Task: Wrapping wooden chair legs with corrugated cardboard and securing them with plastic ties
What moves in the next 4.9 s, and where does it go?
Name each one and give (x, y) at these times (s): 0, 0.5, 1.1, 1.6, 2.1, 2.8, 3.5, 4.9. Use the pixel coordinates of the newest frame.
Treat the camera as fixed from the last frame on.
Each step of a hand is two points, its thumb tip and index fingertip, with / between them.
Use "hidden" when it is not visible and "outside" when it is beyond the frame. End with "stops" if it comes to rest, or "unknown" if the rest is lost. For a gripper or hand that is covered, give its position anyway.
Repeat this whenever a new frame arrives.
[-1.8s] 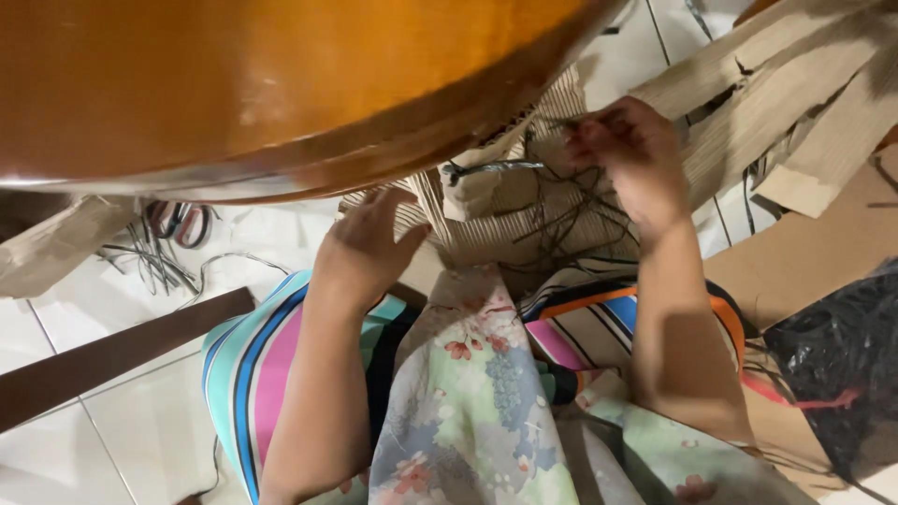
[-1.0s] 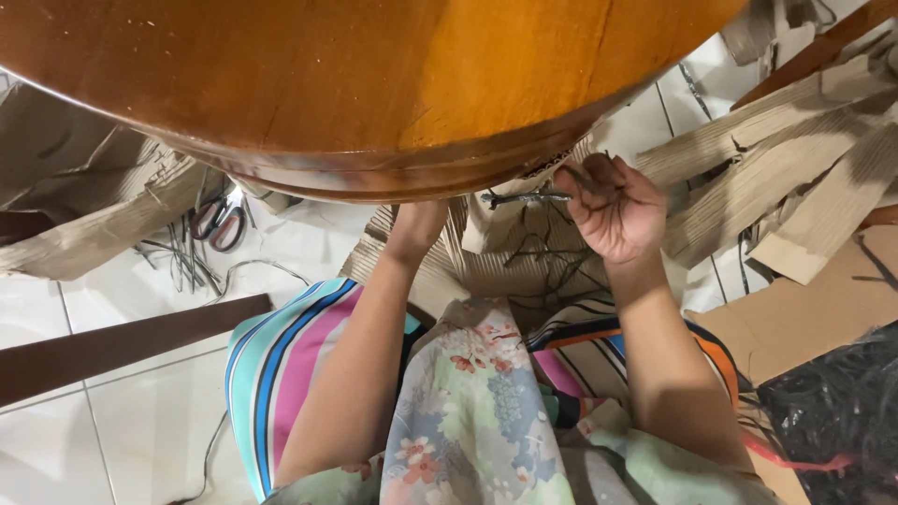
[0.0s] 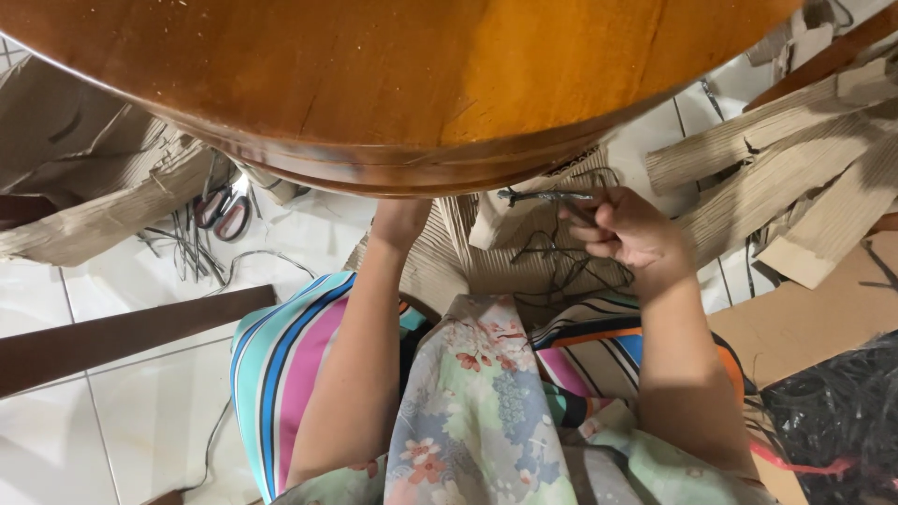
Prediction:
black plastic tie: (578, 213) hidden hidden (509, 250) (511, 248) (506, 245) (500, 234) (498, 251)
left hand: (464, 182)/(458, 168) (468, 185)/(467, 174) (467, 202)/(470, 194) (510, 249)/(504, 249) (524, 252)/(521, 242) (511, 246)/(514, 238) (504, 251)/(509, 262) (458, 197)/(468, 217)
right hand: (595, 209)/(572, 213) (574, 166)/(576, 177) (547, 188)/(555, 202) (526, 262)/(523, 253) (545, 256)/(547, 260) (521, 247)/(522, 239) (521, 243)/(532, 227) (514, 295)/(507, 289)

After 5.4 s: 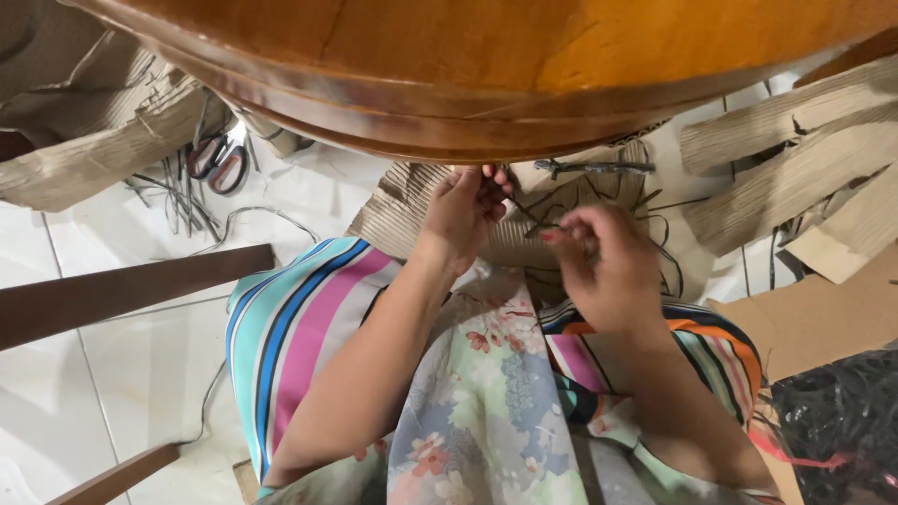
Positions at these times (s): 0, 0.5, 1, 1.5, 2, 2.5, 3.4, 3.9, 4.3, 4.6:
black plastic tie: (523, 210) (512, 212) (533, 227) (527, 210) (531, 207) (528, 220) (514, 210) (517, 198) stops
left hand: (479, 154)/(489, 173) (485, 157)/(492, 168) (458, 147)/(465, 151) (519, 199)/(515, 190) (525, 198)/(525, 194) (537, 207)/(534, 206) (515, 199)/(515, 200) (514, 203)/(511, 199) stops
right hand: (548, 234)/(564, 224) (512, 244)/(524, 256) (549, 211)/(555, 232) (543, 209)/(546, 224) (540, 228)/(550, 248) (591, 209)/(562, 207) (519, 210)/(526, 199) (525, 201)/(529, 196) stops

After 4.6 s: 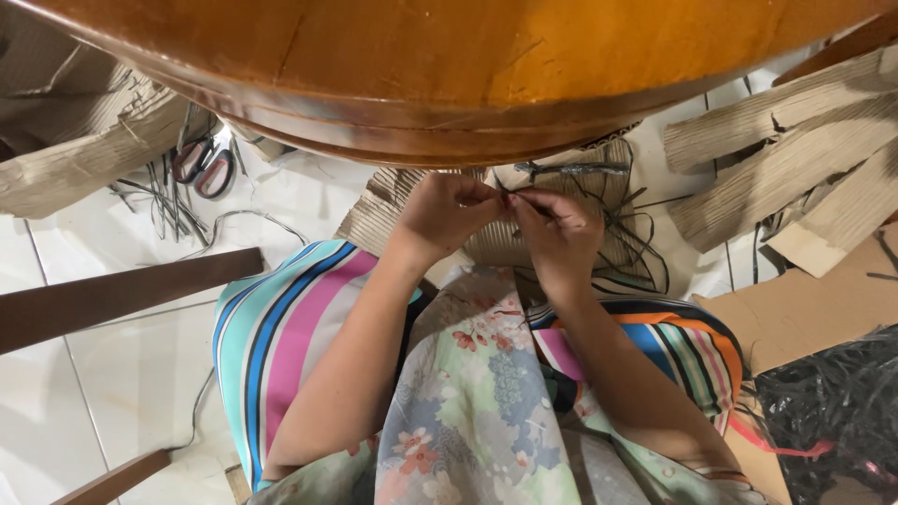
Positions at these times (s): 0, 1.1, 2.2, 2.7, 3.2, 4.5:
black plastic tie: (505, 196) (511, 195) (513, 218) stops
black plastic tie: hidden hidden hidden (561, 211) (637, 147) (519, 208)
left hand: (502, 206)/(499, 201) (501, 206)/(497, 201) (511, 299)/(511, 274) (503, 292)/(505, 269) (437, 221)/(431, 212) (469, 216)/(471, 207)
right hand: (519, 199)/(520, 192) (524, 200)/(533, 190) (556, 233)/(555, 233) (569, 213)/(570, 215) (631, 145)/(638, 138) (534, 189)/(536, 182)

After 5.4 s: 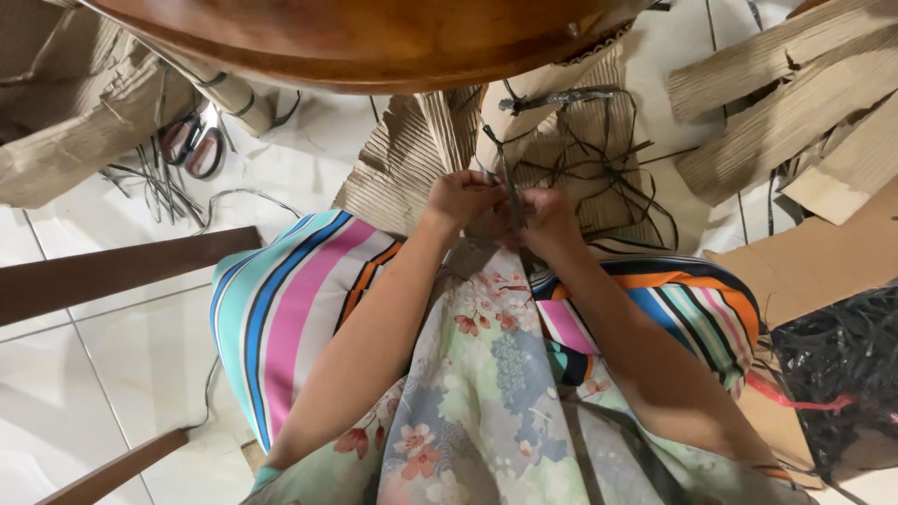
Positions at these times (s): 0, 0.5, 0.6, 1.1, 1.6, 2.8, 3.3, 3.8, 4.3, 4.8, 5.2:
black plastic tie: (494, 182) (492, 180) (491, 180) (488, 179) (491, 178) (512, 156) (527, 173) (529, 177) (531, 167) (532, 162) (524, 156)
left hand: (509, 189)/(496, 184) (505, 192)/(499, 184) (505, 194)/(501, 190) (488, 196)/(489, 196) (490, 191)/(494, 193) (511, 157)/(515, 141) (497, 166)/(505, 160) (512, 157)/(518, 162) (502, 159)/(505, 157) (515, 151)/(515, 153) (515, 160)/(515, 162)
right hand: (507, 206)/(507, 213) (514, 186)/(511, 180) (515, 184)/(512, 177) (489, 175)/(502, 177) (503, 177)/(509, 174) (521, 171)/(521, 180) (530, 177)/(534, 191) (540, 181)/(542, 188) (558, 161)/(568, 171) (553, 159)/(563, 173) (538, 163)/(541, 161)

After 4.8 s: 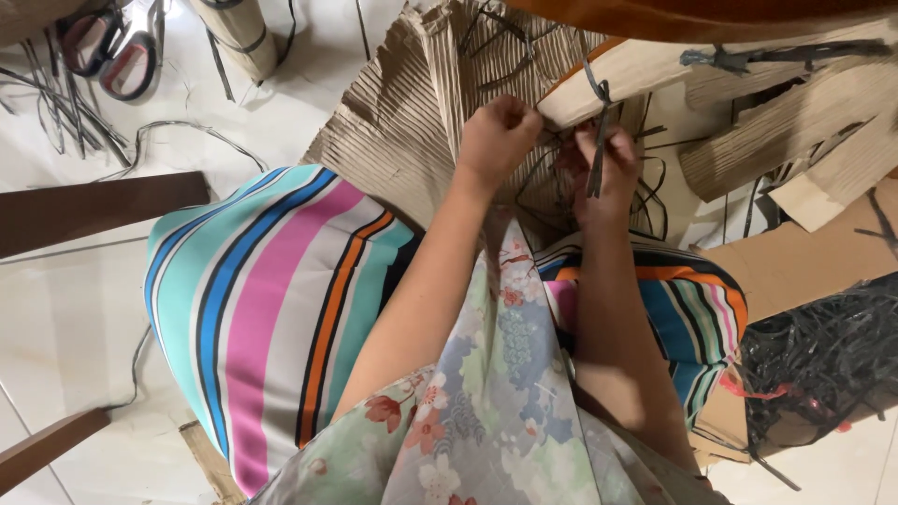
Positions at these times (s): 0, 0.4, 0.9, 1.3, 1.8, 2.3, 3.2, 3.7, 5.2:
left hand: (535, 116)/(533, 119) (540, 128)/(537, 130) (533, 126)/(537, 127) (545, 139)/(540, 129) (553, 145)/(542, 133) (552, 144)/(544, 136) (540, 141)/(538, 138) (538, 139)/(533, 138) (544, 136)/(540, 133)
right hand: (579, 132)/(587, 149) (564, 134)/(566, 132) (560, 139)/(559, 134) (542, 146)/(541, 142) (550, 148)/(550, 144) (559, 157)/(552, 143) (544, 137)/(551, 129) (535, 129)/(560, 129) (540, 142)/(544, 138)

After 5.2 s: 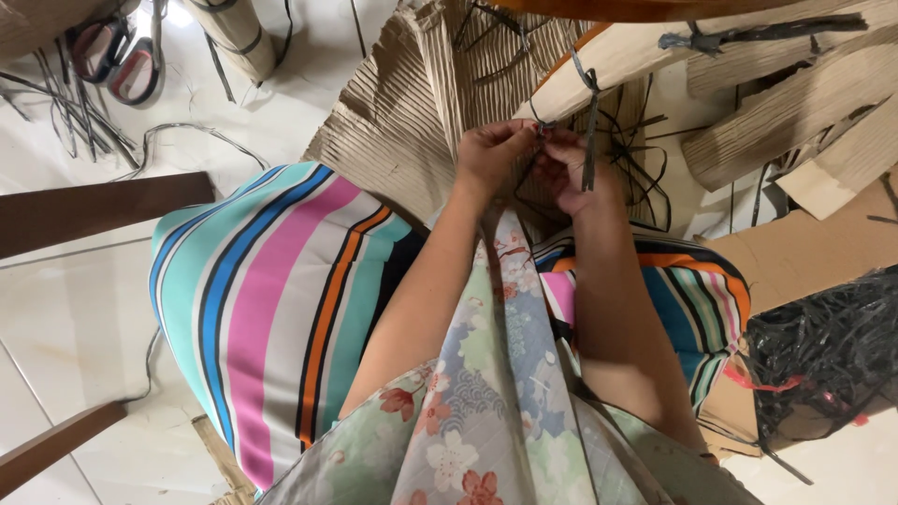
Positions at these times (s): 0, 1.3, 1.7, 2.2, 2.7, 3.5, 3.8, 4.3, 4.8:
black plastic tie: (542, 125) (546, 130) (547, 130) (547, 122) (510, 109) stops
round glossy wooden stool: (645, 8) (645, 8) (645, 8) (645, 8) (645, 8) outside outside outside outside
left hand: (540, 130)/(538, 127) (539, 115)/(540, 116) (532, 118)/(537, 123) (528, 116)/(514, 108) (511, 122)/(418, 28) (568, 100)/outside outside/(545, 30) outside outside
right hand: (538, 136)/(543, 132) (566, 140)/(569, 137) (573, 130)/(568, 139) (573, 125)/(584, 121) (602, 81)/(656, 24) (586, 88)/(617, 41) (570, 79)/(616, 18) (530, 42)/outside (519, 3)/outside

